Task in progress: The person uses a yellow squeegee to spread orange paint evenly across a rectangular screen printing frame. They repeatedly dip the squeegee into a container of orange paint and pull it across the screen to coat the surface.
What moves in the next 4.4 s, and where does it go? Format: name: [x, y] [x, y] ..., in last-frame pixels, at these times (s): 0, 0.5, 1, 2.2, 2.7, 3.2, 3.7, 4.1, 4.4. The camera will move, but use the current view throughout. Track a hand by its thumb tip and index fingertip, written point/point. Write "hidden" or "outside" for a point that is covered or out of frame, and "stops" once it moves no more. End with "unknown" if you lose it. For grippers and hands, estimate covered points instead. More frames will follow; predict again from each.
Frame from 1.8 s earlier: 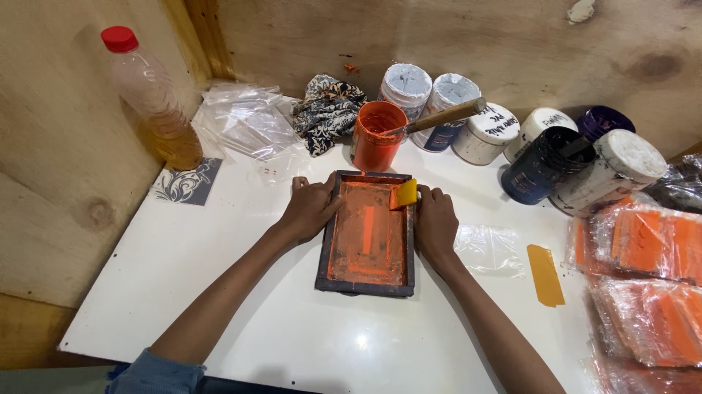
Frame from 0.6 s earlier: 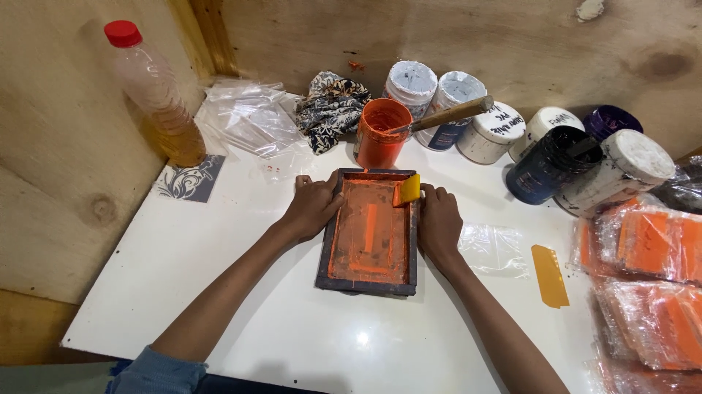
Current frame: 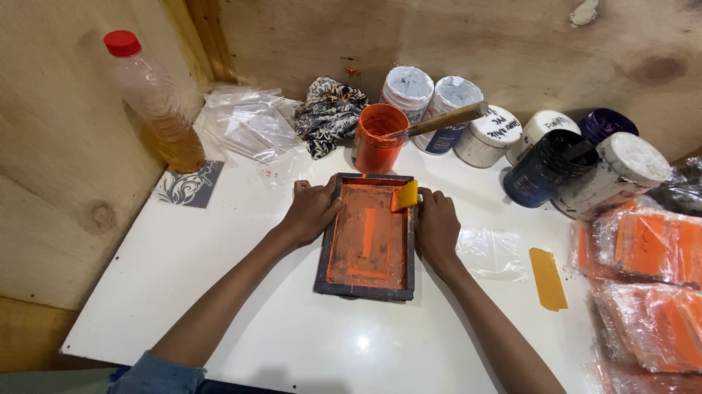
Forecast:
dark rectangular screen printing frame: [366, 236] [367, 237] [366, 236] [362, 232] [385, 249] [439, 231] [415, 237] [403, 241] [398, 245]
yellow squeegee: [405, 196] [405, 196] [405, 196] [401, 191] [419, 201] [465, 193] [447, 199] [435, 206] [432, 208]
left hand: [341, 199]/[337, 178] [342, 199]/[337, 178] [340, 199]/[337, 177] [333, 200]/[327, 170] [350, 213]/[341, 186] [351, 209]/[351, 197] [357, 226]/[354, 220] [348, 215]/[354, 206] [349, 218]/[358, 206]
right hand: [418, 207]/[419, 192] [417, 207]/[419, 192] [417, 206]/[420, 192] [412, 215]/[410, 202] [424, 234]/[432, 212] [469, 221]/[474, 201] [450, 228]/[457, 208] [441, 235]/[446, 217] [436, 238]/[443, 220]

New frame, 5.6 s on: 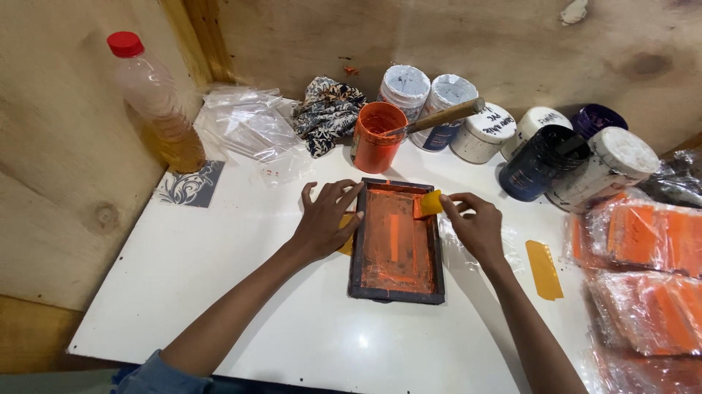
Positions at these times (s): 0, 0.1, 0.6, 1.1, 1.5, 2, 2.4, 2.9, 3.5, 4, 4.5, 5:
yellow squeegee: [429, 205] [428, 204] [413, 190] [405, 193] [399, 202] [389, 236] [391, 268] [396, 197] [381, 202] [380, 249] [397, 265] [395, 195]
right hand: [441, 196]/[449, 198] [429, 199]/[441, 196] [424, 192]/[422, 183] [413, 197]/[409, 193] [401, 208]/[399, 205] [403, 236]/[393, 237] [405, 277]/[396, 267] [403, 200]/[397, 195] [391, 201]/[383, 200] [392, 251]/[381, 245] [405, 275]/[395, 267] [400, 196]/[397, 193]

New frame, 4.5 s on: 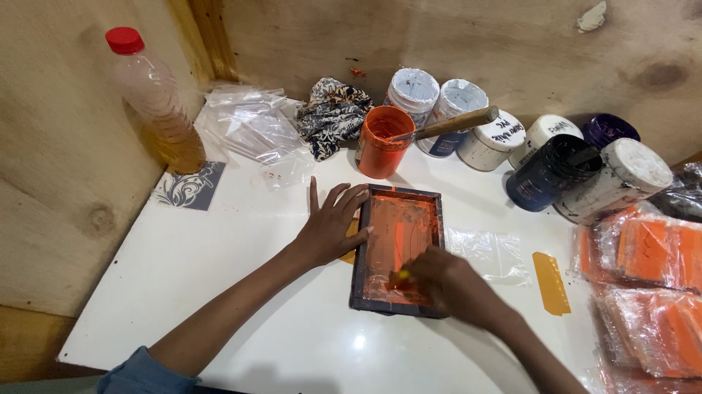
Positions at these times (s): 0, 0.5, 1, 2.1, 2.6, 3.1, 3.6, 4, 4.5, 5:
yellow squeegee: [401, 276] [400, 203] [397, 229] [433, 238] [436, 219] stops
left hand: [372, 229]/[367, 194] [372, 227]/[367, 196] [372, 227]/[367, 197] [373, 228]/[369, 197] [373, 231]/[364, 206] stops
right hand: [409, 287]/[399, 278] [405, 204]/[403, 201] [413, 232]/[404, 229] [441, 237]/[437, 230] [440, 215]/[446, 205] [446, 228]/[441, 208] [439, 230]/[438, 210] stops

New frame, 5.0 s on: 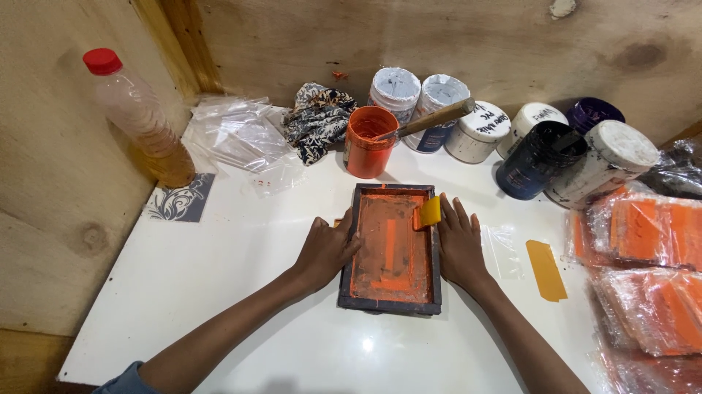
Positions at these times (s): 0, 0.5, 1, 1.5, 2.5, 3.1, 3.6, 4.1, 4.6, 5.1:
dark rectangular screen printing frame: [392, 247] [392, 247] [390, 247] [386, 248] [317, 192] [331, 210] [398, 238] [444, 223] [417, 242] [414, 244]
yellow squeegee: [428, 213] [428, 213] [428, 213] [428, 211] [362, 152] [379, 172] [434, 202] [476, 192] [446, 210] [443, 214]
left hand: [359, 237]/[352, 213] [361, 236]/[353, 211] [357, 236]/[352, 212] [353, 232]/[348, 210] [274, 180]/[290, 151] [293, 191]/[302, 162] [361, 224]/[349, 196] [340, 226]/[338, 205] [344, 232]/[338, 205] [345, 233]/[338, 204]
right hand: [428, 230]/[429, 205] [429, 235]/[429, 204] [430, 237]/[429, 205] [431, 230]/[430, 204] [370, 284]/[367, 254] [409, 253]/[399, 218] [439, 240]/[443, 217] [486, 225]/[485, 206] [455, 241]/[453, 224] [452, 244]/[450, 226]

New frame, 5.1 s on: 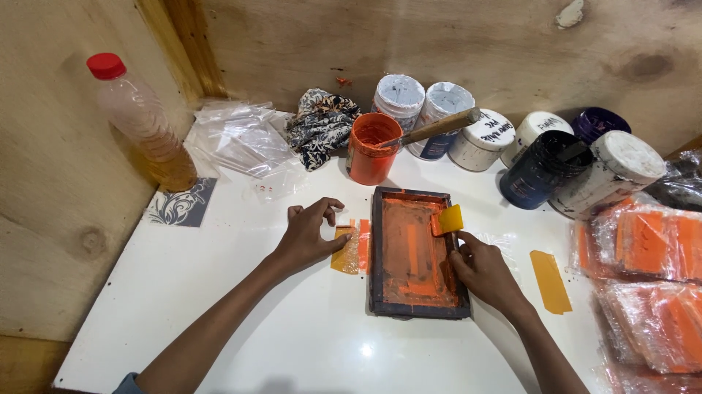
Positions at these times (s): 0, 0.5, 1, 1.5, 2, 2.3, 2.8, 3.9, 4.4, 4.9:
yellow squeegee: [446, 221] [447, 222] [447, 223] [448, 223] [446, 223] [441, 211] [425, 202] [422, 227] [414, 241] [426, 216]
left hand: [347, 240]/[341, 210] [347, 239]/[341, 209] [346, 240]/[340, 209] [353, 234]/[343, 207] [385, 284]/[383, 222] [385, 289]/[384, 225] [386, 307]/[385, 226] [392, 325]/[383, 228] stops
right hand: [455, 253]/[453, 234] [454, 255]/[454, 236] [454, 256]/[454, 239] [462, 230]/[469, 228] [455, 222]/[463, 220] [454, 211]/[460, 205] [437, 204]/[431, 199] [428, 234]/[427, 230] [419, 249]/[422, 246] [437, 215]/[431, 203]

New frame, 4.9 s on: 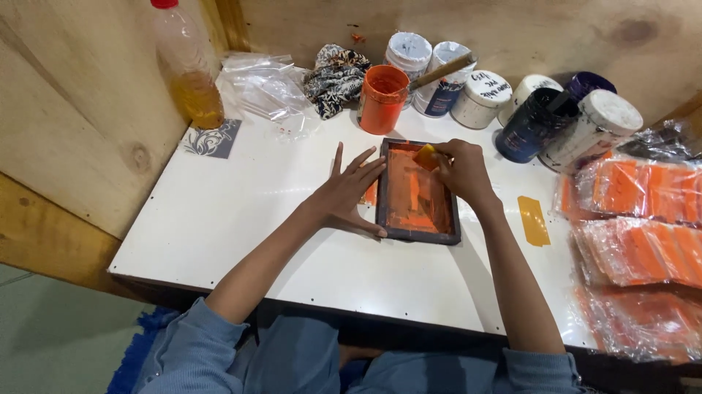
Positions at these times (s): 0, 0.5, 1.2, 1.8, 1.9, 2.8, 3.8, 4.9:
yellow squeegee: [427, 158] [414, 155] [410, 181] [411, 209] [412, 213] [445, 165] stops
left hand: [392, 240]/[389, 168] [389, 240]/[387, 166] [389, 239]/[387, 167] [390, 241]/[388, 167] [389, 241]/[387, 166] [354, 179]/[353, 179] [360, 194]/[353, 194] [360, 196]/[354, 194]
right hand: [436, 157]/[431, 148] [416, 157]/[414, 151] [426, 186]/[415, 183] [428, 212]/[415, 210] [427, 218]/[417, 213] [452, 163]/[456, 157] [453, 187]/[453, 155] [455, 191]/[457, 157]

